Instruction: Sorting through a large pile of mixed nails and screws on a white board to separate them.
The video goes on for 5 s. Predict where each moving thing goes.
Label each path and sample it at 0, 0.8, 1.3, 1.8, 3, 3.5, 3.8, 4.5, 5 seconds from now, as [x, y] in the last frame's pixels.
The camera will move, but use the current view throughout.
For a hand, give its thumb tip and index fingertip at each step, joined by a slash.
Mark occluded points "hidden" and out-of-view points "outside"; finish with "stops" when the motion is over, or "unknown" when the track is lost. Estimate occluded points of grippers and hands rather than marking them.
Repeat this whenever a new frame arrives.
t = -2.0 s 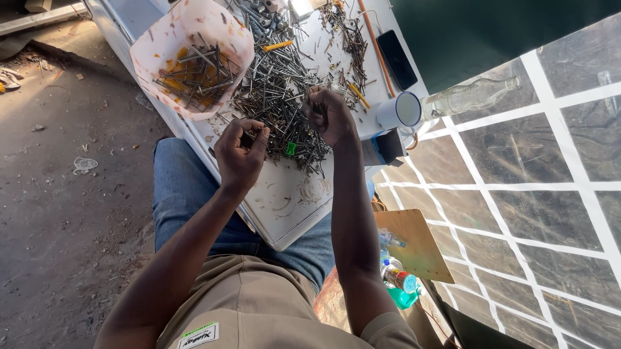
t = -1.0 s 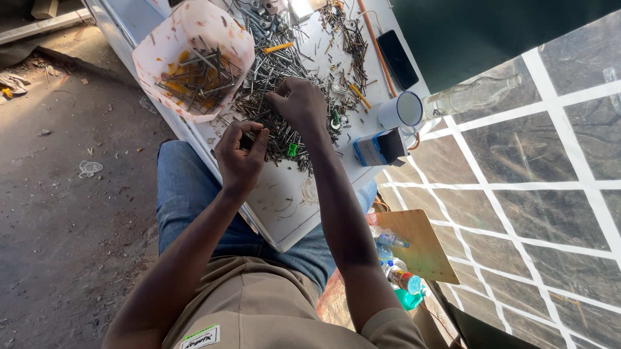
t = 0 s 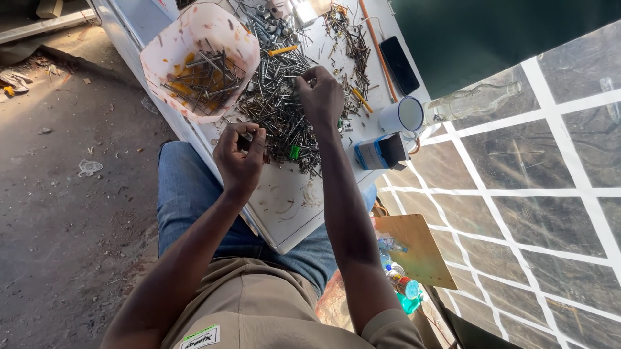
handful of dark nails: hidden hidden hidden [344, 133] [331, 134] [289, 81] outside hidden hidden
right hand: [298, 80]/[301, 79] [278, 116]/[282, 114] [284, 112]/[286, 113] [351, 111]/[338, 120] [345, 106]/[313, 116] [281, 47]/[268, 54] outside outside [284, 63]/[285, 67]

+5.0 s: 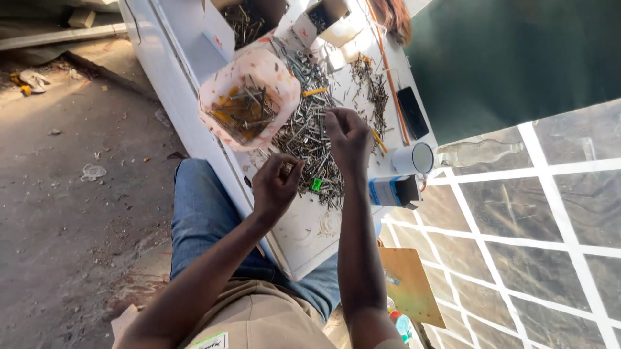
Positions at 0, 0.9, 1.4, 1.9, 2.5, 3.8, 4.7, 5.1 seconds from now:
large pile of mixed nails and screws: [308, 141] [308, 141] [308, 141] [308, 141] [317, 131] [321, 124] [370, 149] [338, 144]
green plastic clip: [316, 184] [316, 184] [316, 184] [316, 184] hidden [311, 144] [319, 147] [323, 148]
left hand: [303, 164]/[297, 164] [302, 172]/[301, 169] [301, 169]/[300, 167] [312, 163]/[313, 163] [359, 173]/[357, 147] [370, 164]/[377, 149] [355, 158]/[357, 149] [323, 182]/[303, 144]
right hand: [329, 112]/[327, 115] [256, 36]/[263, 41] [267, 102]/[276, 101] [343, 216]/[340, 222] [353, 219]/[347, 226] [352, 218]/[347, 224] [360, 221]/[345, 228] [353, 221]/[339, 225]

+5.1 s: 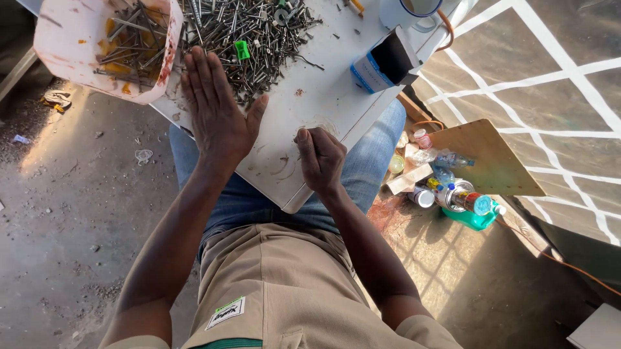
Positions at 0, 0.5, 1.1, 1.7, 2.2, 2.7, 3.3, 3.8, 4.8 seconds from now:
large pile of mixed nails and screws: [243, 34] [259, 31] [248, 35] [248, 34] [231, 44] stops
green plastic clip: [242, 49] [238, 39] [226, 33] [223, 35] [226, 40] [229, 46] stops
small bunch of short nails: hidden hidden [269, 95] [273, 108] stops
left hand: [268, 95]/[210, 57] [251, 42]/[234, 18] [228, 36]/[222, 13] [226, 37]/[222, 15] [252, 65]/[245, 43] [240, 111]/[242, 107] [252, 130]/[252, 132] [248, 130]/[251, 128] [240, 120]/[240, 126]
right hand: [302, 134]/[297, 144] [280, 107]/[285, 95] [273, 109]/[274, 86] [297, 104]/[293, 94] [308, 88]/[311, 88] [293, 118]/[301, 117] [287, 116]/[295, 116] [302, 112]/[301, 109] [291, 122]/[292, 116]

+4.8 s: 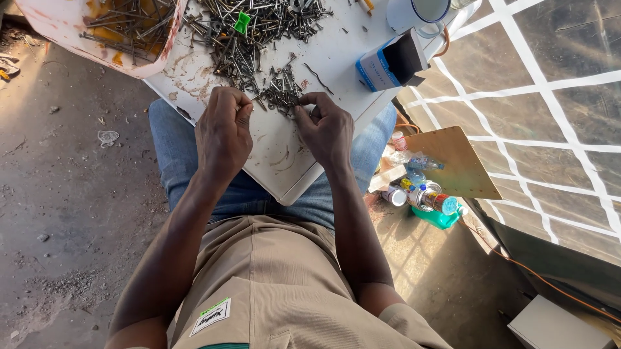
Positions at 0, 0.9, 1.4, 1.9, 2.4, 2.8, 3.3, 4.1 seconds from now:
silver screw: hidden hidden hidden hidden [276, 129] [317, 70] [306, 65] [306, 65]
left hand: [247, 103]/[247, 109] [241, 97]/[243, 99] [242, 98]/[243, 101] [240, 107]/[256, 103] [263, 108]/[271, 141] [220, 96]/[239, 126] [223, 97]/[243, 121] [227, 97]/[243, 119]
right hand: [299, 110]/[300, 104] [293, 100]/[300, 100] [318, 91]/[310, 95] [301, 108]/[296, 113] [286, 125]/[284, 129] [335, 75]/[330, 77] [305, 97]/[301, 92] [329, 103]/[318, 99]

